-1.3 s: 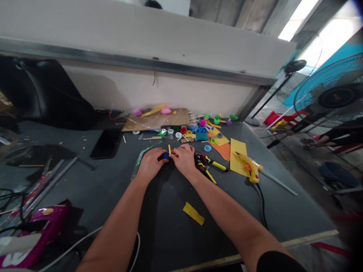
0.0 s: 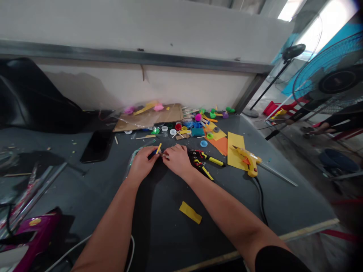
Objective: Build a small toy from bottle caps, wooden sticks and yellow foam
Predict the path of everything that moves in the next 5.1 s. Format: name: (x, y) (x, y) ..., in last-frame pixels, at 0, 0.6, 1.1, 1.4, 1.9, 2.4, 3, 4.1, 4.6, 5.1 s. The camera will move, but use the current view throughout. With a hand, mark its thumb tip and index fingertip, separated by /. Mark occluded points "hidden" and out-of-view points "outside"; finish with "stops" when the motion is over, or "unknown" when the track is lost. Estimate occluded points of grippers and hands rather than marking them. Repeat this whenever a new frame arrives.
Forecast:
left hand: (157, 154)/(159, 148) (158, 154)/(160, 148) (155, 155)/(160, 146) (156, 155)/(160, 146) (154, 152)/(154, 145) (150, 153)/(153, 145) (148, 154)/(156, 150) (156, 156)/(158, 147) stops
right hand: (165, 156)/(166, 157) (164, 157)/(165, 157) (164, 156)/(165, 158) (163, 156)/(165, 157) (163, 167)/(165, 156) (159, 161)/(165, 152) (172, 152)/(171, 149) (165, 158)/(166, 155) (163, 156)/(165, 156) (163, 154)/(162, 154)

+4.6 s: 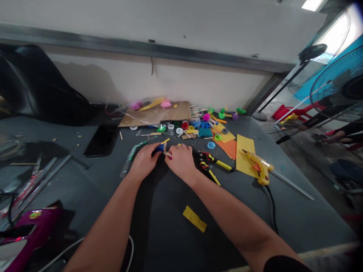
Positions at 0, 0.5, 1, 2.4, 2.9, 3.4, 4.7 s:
left hand: (159, 152)/(161, 144) (159, 153)/(164, 145) (160, 151)/(160, 144) (160, 152)/(162, 153) (164, 149)/(167, 150) stops
right hand: (168, 156)/(170, 155) (169, 153)/(167, 153) (168, 151)/(166, 144) (164, 149)/(165, 147) (167, 142)/(168, 143) stops

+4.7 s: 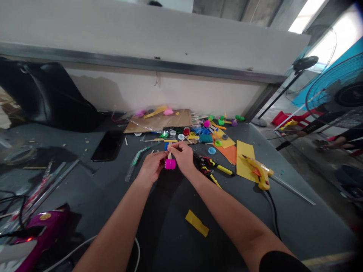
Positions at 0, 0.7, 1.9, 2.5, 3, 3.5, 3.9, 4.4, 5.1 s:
toy of blue and magenta bottle caps with sticks: (170, 156) (170, 146) (169, 147) stops
left hand: (170, 152)/(169, 153) (155, 148)/(157, 146) (142, 168)/(139, 169) (153, 156)/(149, 159) (144, 134)/(141, 134) (153, 139)/(156, 139) (159, 147)/(164, 142) stops
right hand: (169, 146)/(170, 148) (170, 154)/(172, 152) (181, 149)/(181, 145) (178, 152)/(175, 148) (178, 153)/(175, 148) (180, 152)/(178, 147) (173, 159)/(171, 149) (177, 158)/(175, 147) (181, 156)/(179, 146)

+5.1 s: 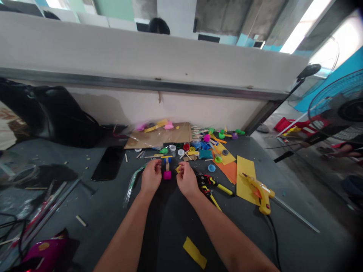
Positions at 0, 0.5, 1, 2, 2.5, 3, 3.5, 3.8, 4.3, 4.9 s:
toy of blue and magenta bottle caps with sticks: (167, 167) (168, 167) (168, 173) (172, 176) (172, 173) (171, 170) (172, 170) (171, 170) (168, 173) (170, 170)
left hand: (159, 166)/(162, 161) (161, 169)/(166, 158) (164, 168)/(167, 162) (167, 171)/(172, 164) (166, 161)/(171, 163) (166, 162)/(171, 165) (171, 168)/(173, 167) (167, 163)/(170, 165) (166, 161)/(171, 164) (172, 168)/(174, 168)
right hand: (182, 174)/(179, 164) (177, 161)/(172, 156) (177, 168)/(170, 163) (169, 169)/(168, 168) (171, 164)/(171, 163) (171, 164)/(171, 164) (172, 162)/(172, 162) (172, 163)/(172, 164) (168, 165)/(168, 166) (172, 163)/(173, 165)

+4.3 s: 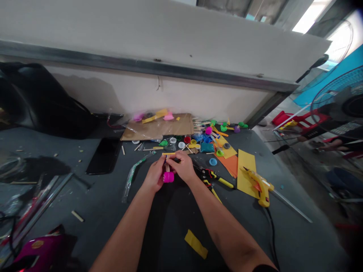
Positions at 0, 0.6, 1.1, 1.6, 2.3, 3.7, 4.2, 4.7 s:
toy of blue and magenta bottle caps with sticks: (168, 168) (170, 165) (171, 165) (169, 166) (170, 167) (168, 163) (168, 163) (172, 157)
left hand: (166, 155)/(171, 158) (173, 163)/(175, 163) (168, 159)/(170, 163) (166, 162)/(167, 155) (164, 163)/(169, 156) (168, 169)/(167, 162) (168, 169)/(167, 163) (169, 166)/(164, 161)
right hand: (168, 160)/(169, 160) (172, 157)/(174, 159) (172, 157)/(173, 159) (171, 161)/(169, 162) (176, 155)/(171, 156) (172, 164)/(171, 161) stops

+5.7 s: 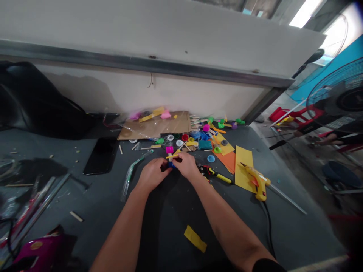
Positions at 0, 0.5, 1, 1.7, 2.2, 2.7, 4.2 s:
toy of blue and magenta bottle caps with sticks: (170, 157) (169, 157) (169, 157) (170, 157) (170, 157) (171, 157) (163, 157)
left hand: (170, 169)/(168, 166) (170, 169)/(167, 167) (170, 168)/(167, 166) (166, 159)/(165, 159) (165, 158)/(165, 159) (175, 167)/(166, 159) (153, 158)/(153, 147)
right hand: (173, 160)/(171, 160) (173, 160)/(172, 161) (173, 159)/(172, 161) (175, 154)/(174, 158) (174, 154)/(175, 159) (181, 151)/(177, 153) (166, 168)/(171, 160)

